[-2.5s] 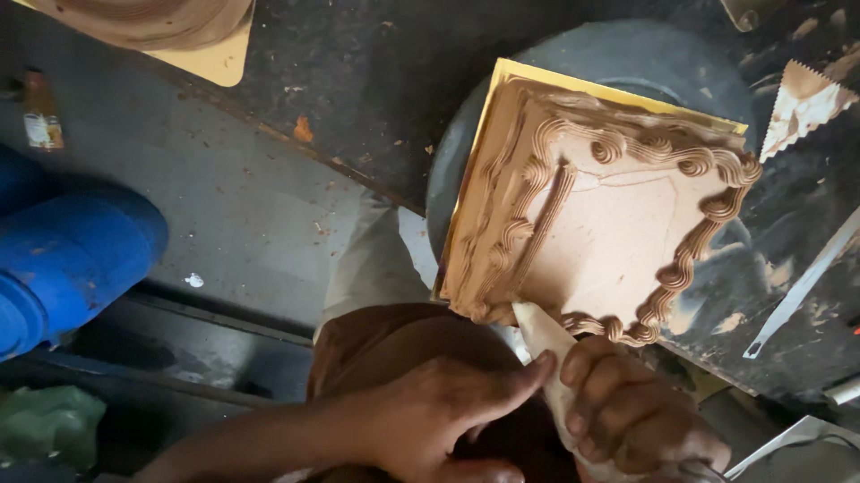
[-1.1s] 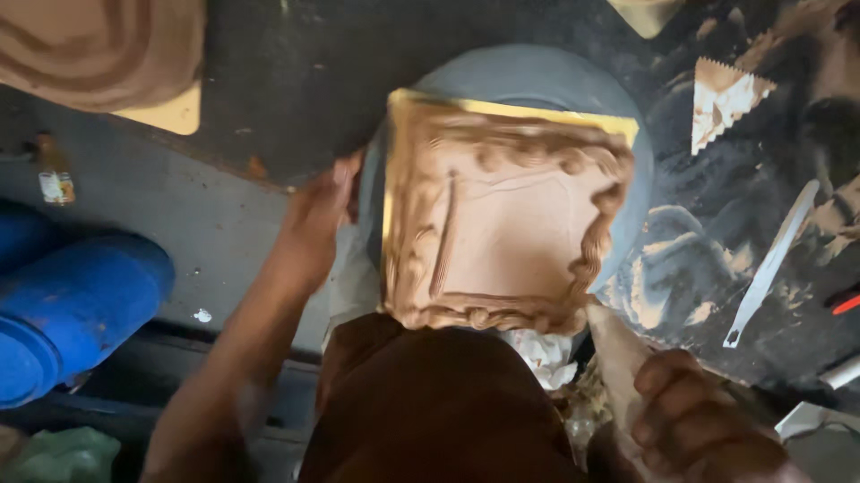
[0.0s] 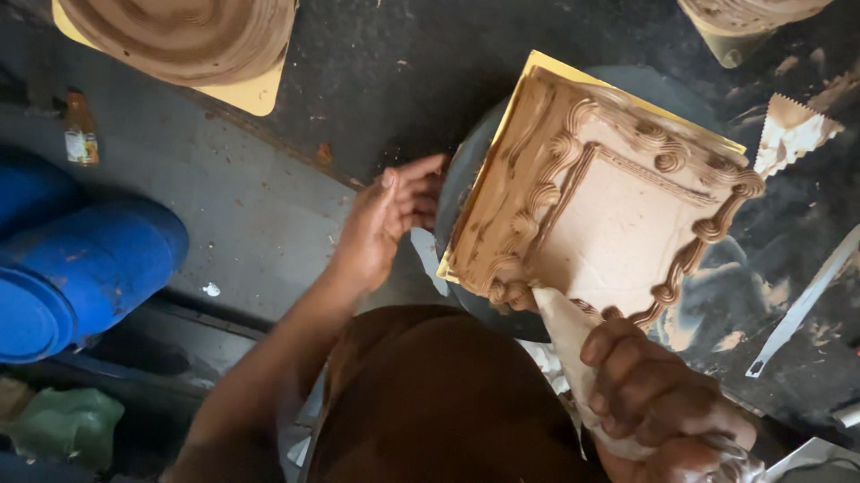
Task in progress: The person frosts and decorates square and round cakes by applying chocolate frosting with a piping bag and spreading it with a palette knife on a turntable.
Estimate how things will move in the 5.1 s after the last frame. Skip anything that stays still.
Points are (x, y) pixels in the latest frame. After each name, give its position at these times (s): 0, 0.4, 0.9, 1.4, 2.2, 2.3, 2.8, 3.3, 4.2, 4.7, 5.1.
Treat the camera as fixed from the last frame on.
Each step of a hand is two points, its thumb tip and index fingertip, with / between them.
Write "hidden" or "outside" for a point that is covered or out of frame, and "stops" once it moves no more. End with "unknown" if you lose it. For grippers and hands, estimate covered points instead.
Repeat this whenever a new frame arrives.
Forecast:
large square frosted cake on gold board: (602, 201) (608, 191) (608, 191) (608, 191) (588, 215) (600, 212) (647, 228) stops
piping bag: (580, 356) (578, 342) (586, 355) (607, 376) (660, 403) (665, 397) (613, 384) (593, 375) (634, 398) (703, 417) (675, 333)
gray round turntable: (585, 204) (585, 195) (585, 195) (585, 195) (569, 217) (573, 220) (586, 208) stops
left hand: (387, 174)/(426, 159) (549, 457)/(565, 358) (545, 471)/(574, 378) (552, 482)/(599, 405) (382, 135)/(423, 139) (388, 106)/(441, 113) (408, 179)/(412, 140) outside/(575, 370) outside/(624, 388) (562, 451)/(609, 406) (415, 244)/(427, 219)
right hand: (712, 460)/(648, 436) (736, 434)/(655, 428) (726, 432)/(660, 435) (738, 474)/(678, 467) outside outside outside/(679, 476) (698, 460)/(661, 469) outside (770, 477)/(778, 468) (647, 324)/(654, 295)

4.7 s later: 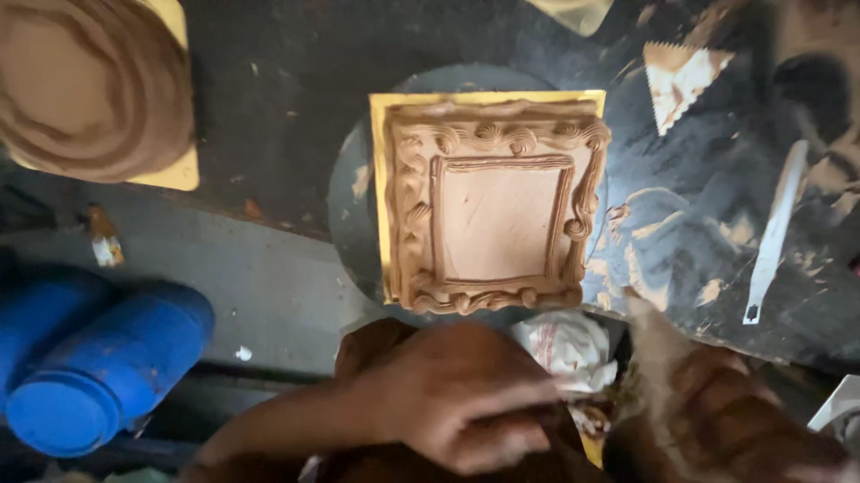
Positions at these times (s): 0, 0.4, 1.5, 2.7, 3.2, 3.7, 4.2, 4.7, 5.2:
large square frosted cake on gold board: (490, 204) (490, 204) (433, 154) (436, 127) (233, 36) outside outside outside outside
piping bag: (654, 362) (643, 288) (579, 224) (583, 193) (544, 220) (347, 141) (286, 60) (243, 2) outside
left hand: (512, 422)/(540, 368) (369, 257)/(377, 232) (345, 183)/(363, 109) (355, 190)/(370, 126) (211, 192)/(172, 55) outside outside outside outside
right hand: (727, 409)/(731, 398) (615, 284)/(615, 254) (575, 192)/(579, 168) (584, 170)/(586, 149) (548, 192)/(537, 126) (361, 78)/outside outside outside outside

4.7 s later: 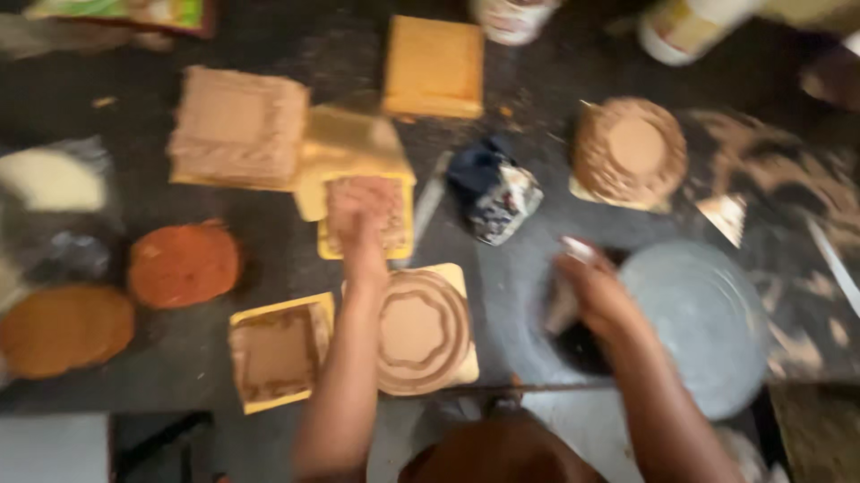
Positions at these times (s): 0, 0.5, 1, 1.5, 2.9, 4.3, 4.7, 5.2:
piping bag: (567, 288) (517, 235) stops
square gold cake board: (349, 150) (349, 150) (349, 150) (349, 150) (286, 129) (610, 293) (651, 281) (647, 270)
steel palette knife: (833, 263) (833, 263) (833, 263) (833, 263) (833, 263) (833, 263) (819, 233) (820, 237)
left hand: (369, 210)/(362, 209) (556, 280)/(546, 258) (505, 178)/(484, 170) (388, 262)/(359, 249) (262, 278)/(248, 270) (576, 307)/(565, 282) (651, 307)/(641, 274) (667, 315)/(634, 285)
right hand: (564, 264)/(567, 246) (652, 254)/(682, 220) (749, 276)/(755, 248) (500, 188)/(486, 179) (310, 97)/(311, 98) (829, 278)/(857, 269) (837, 280)/(840, 268) (834, 281)/(837, 263)

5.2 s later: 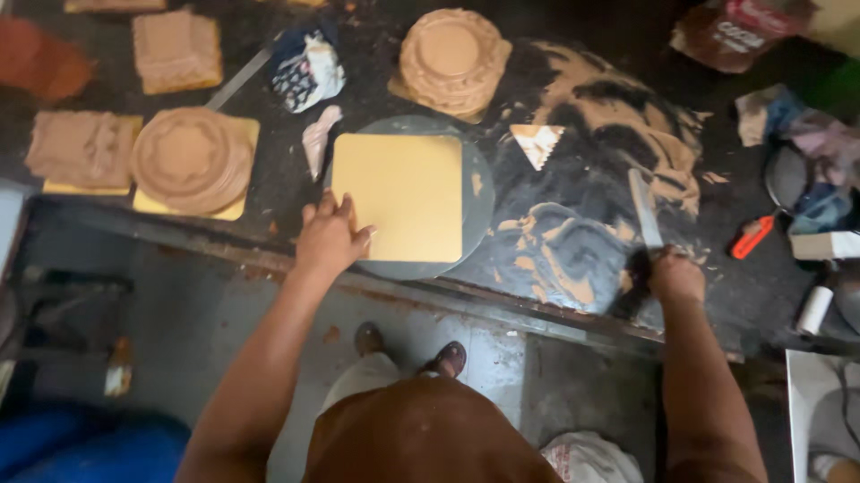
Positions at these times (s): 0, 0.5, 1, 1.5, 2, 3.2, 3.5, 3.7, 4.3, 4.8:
square gold cake board: (398, 197) (384, 206) (377, 200) (392, 198) stops
steel palette knife: (648, 221) (636, 223) (671, 286) (624, 292) (644, 232) (655, 204) (645, 143) (592, 120) (597, 79) (584, 230)
triangular serrated icing scraper: (536, 142) (536, 142) (536, 142) (536, 142) (539, 145) (493, 149) (489, 173) (478, 184) (449, 225) (503, 166)
left hand: (372, 231)/(346, 195) (399, 270)/(383, 212) (394, 273)/(381, 214) (475, 208)/(470, 166) (541, 151)/(528, 114) (484, 141)/(474, 128) (478, 162)/(469, 145) (464, 170)/(454, 156) (428, 200)/(422, 188) (497, 149)/(481, 140)
right hand: (648, 270)/(661, 253) (631, 261)/(655, 237) (667, 314)/(690, 308) (592, 320)/(594, 312) (642, 262)/(654, 240) (661, 258)/(660, 255) (648, 192)/(647, 173) (601, 173)/(609, 163) (594, 115)/(600, 111) (620, 261)/(609, 237)

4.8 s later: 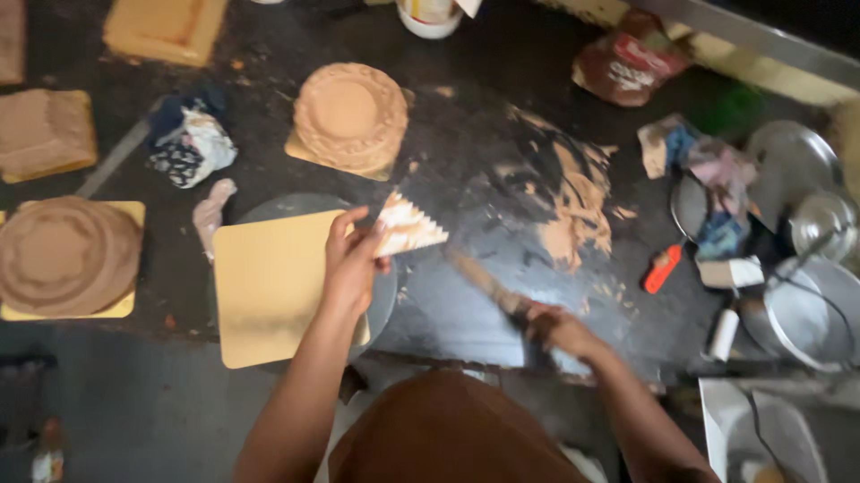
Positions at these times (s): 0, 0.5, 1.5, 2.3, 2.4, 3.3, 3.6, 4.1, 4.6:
gray round turntable: (309, 278) (309, 278) (309, 278) (309, 278) (309, 278) (309, 278) (309, 278) (325, 282) (342, 288)
square gold cake board: (289, 287) (289, 287) (289, 287) (303, 280) (298, 293) (315, 273) (321, 270) (321, 275) (338, 289)
steel palette knife: (494, 288) (528, 284) (535, 244) (541, 283) (580, 250) (352, 293) (387, 325) (501, 322) (493, 279)
triangular serrated icing scraper: (406, 227) (487, 180) stops
left hand: (383, 228)/(369, 214) (498, 260)/(464, 242) (497, 334)/(494, 327) (342, 339)/(310, 303) (335, 349)/(296, 310) (266, 365)/(250, 328) (275, 365)/(257, 329) (277, 362)/(216, 317) (243, 357)/(232, 310)
right hand: (531, 319)/(520, 293) (550, 311)/(545, 300) (574, 298)/(585, 269) (572, 292)/(578, 294) (578, 276)/(583, 274) (361, 328)/(353, 308) (396, 337)/(398, 327) (491, 329)/(495, 320) (443, 272)/(470, 263)

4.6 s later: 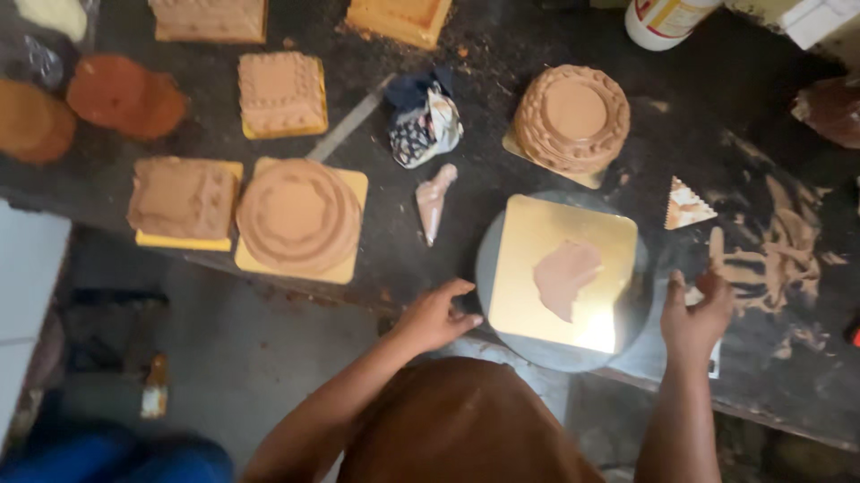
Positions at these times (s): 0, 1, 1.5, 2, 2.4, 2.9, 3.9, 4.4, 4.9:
gray round turntable: (564, 280) (564, 280) (564, 280) (564, 280) (564, 280) (564, 280) (564, 280) (564, 280) (559, 260)
steel palette knife: (715, 295) (632, 230) stops
square plain sponge cake: hidden outside (381, 4) (469, 105) (570, 287) (515, 281) (565, 268) (567, 272) (567, 257)
left hand: (477, 316)/(465, 272) outside/(377, 7) outside (387, 98)/(401, 94) (524, 282)/(535, 265) (508, 307)/(513, 283) (540, 277)/(516, 265) (453, 354)/(441, 329) (492, 276)/(482, 218)
right hand: (673, 278)/(701, 275) (554, 296)/(569, 296) (562, 289)/(570, 289) (615, 251)/(622, 243) (672, 270)/(622, 251) (671, 304)/(667, 288) (665, 304)/(659, 287) (675, 272)/(682, 252) (678, 284)/(691, 269)

